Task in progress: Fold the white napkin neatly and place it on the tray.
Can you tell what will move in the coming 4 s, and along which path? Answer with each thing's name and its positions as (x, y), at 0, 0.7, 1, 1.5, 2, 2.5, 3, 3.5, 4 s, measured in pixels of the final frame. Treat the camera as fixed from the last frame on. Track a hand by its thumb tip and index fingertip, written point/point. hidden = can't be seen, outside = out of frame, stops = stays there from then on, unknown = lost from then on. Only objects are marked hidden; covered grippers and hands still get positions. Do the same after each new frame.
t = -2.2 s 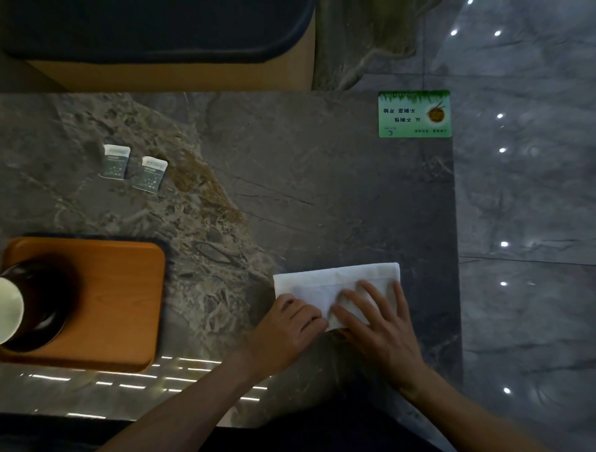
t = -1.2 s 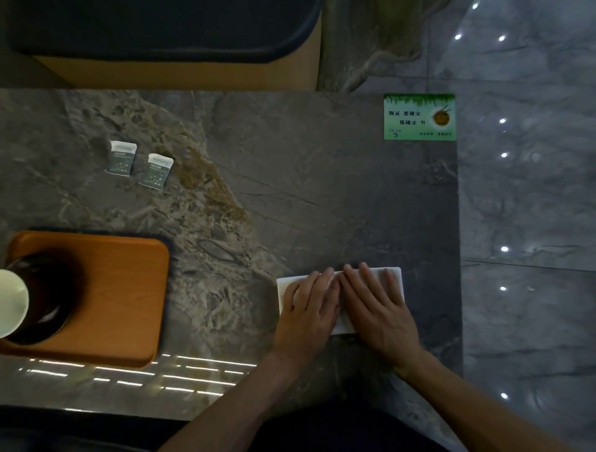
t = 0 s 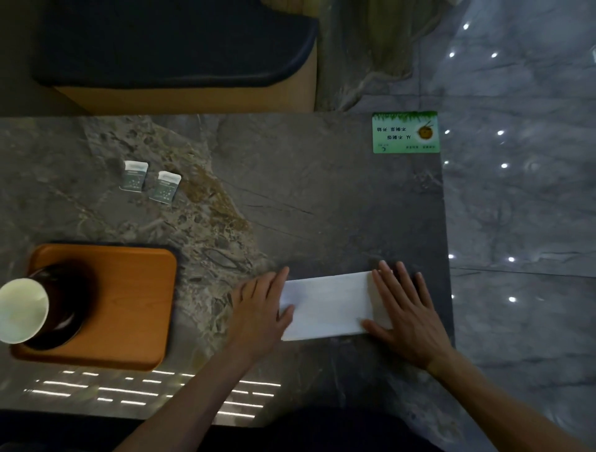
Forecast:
white napkin: (333, 306) (321, 259) (322, 258) (345, 260) (346, 254) (346, 256) (342, 259) (349, 259) (349, 261)
left hand: (292, 309)/(283, 272) (273, 244)/(272, 241) (273, 242)/(273, 236) (330, 253)/(322, 239) (375, 264)/(369, 246) (376, 262)/(372, 245) (331, 247)/(325, 221) (348, 264)/(341, 231) (351, 270)/(342, 230)
right hand: (363, 319)/(378, 271) (345, 278)/(367, 238) (353, 285)/(369, 246) (363, 306)/(370, 267) (365, 302)/(371, 271) (377, 295)/(376, 266) (353, 255)/(373, 225) (352, 259)/(370, 230) (353, 268)/(368, 236)

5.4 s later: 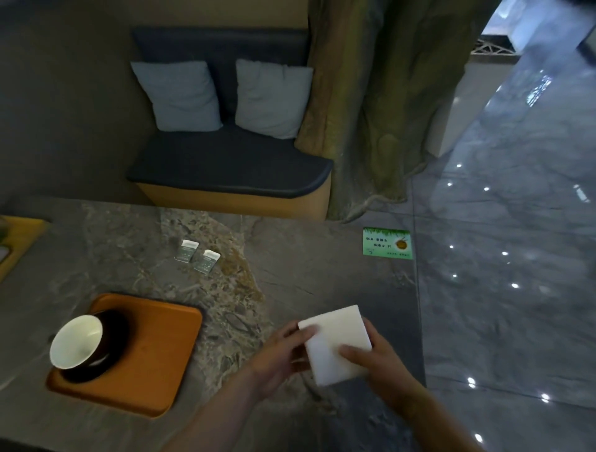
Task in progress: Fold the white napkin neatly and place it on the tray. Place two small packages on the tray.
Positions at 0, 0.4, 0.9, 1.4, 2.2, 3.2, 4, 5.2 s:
white napkin: (336, 345) (303, 341) (195, 351) (143, 347) (127, 373) (157, 374) (155, 376) (154, 379)
left hand: (319, 330)/(320, 330) (276, 299)/(287, 312) (158, 313)/(186, 331) (110, 309)/(123, 326) (90, 344)/(114, 352) (135, 385)/(145, 352) (123, 396)/(135, 377) (150, 298)/(158, 290)
right hand: (337, 349)/(341, 321) (321, 304)/(312, 311) (208, 320)/(206, 322) (160, 317)/(153, 322) (151, 345)/(151, 357) (159, 397)/(183, 359) (158, 406)/(168, 378) (187, 307)/(197, 301)

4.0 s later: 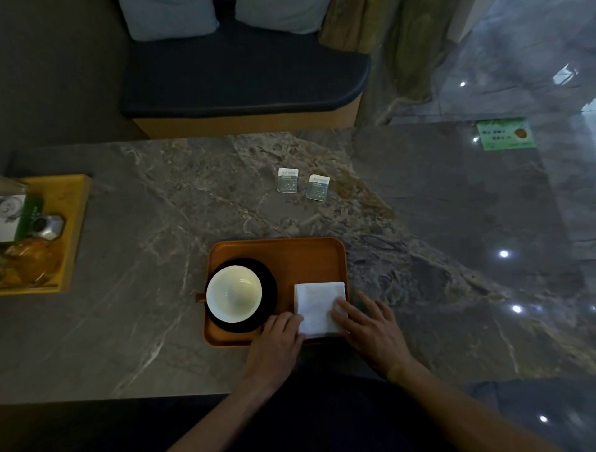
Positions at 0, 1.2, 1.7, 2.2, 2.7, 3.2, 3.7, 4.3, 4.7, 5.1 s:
small green and white packet: (288, 181) (288, 181) (288, 181) (291, 183) (286, 187) (283, 221) (294, 262) (302, 264) stops
small green and white packet: (318, 187) (318, 187) (318, 187) (317, 189) (325, 196) (340, 223) (335, 263) (326, 264) stops
left hand: (304, 333)/(303, 314) (303, 234)/(299, 225) (285, 187)/(284, 164) (289, 187)/(288, 165) (285, 186)/(283, 183) (283, 218)/(281, 214) (293, 255)/(294, 253) (304, 250)/(304, 248) (304, 254)/(302, 239) (303, 265)/(306, 245)
right hand: (342, 333)/(333, 308) (339, 237)/(338, 229) (321, 191)/(322, 170) (313, 194)/(321, 173) (328, 197)/(329, 195) (342, 222)/(344, 224) (336, 259)/(337, 258) (328, 258)/(333, 250) (328, 264)/(331, 242) (326, 277)/(326, 250)

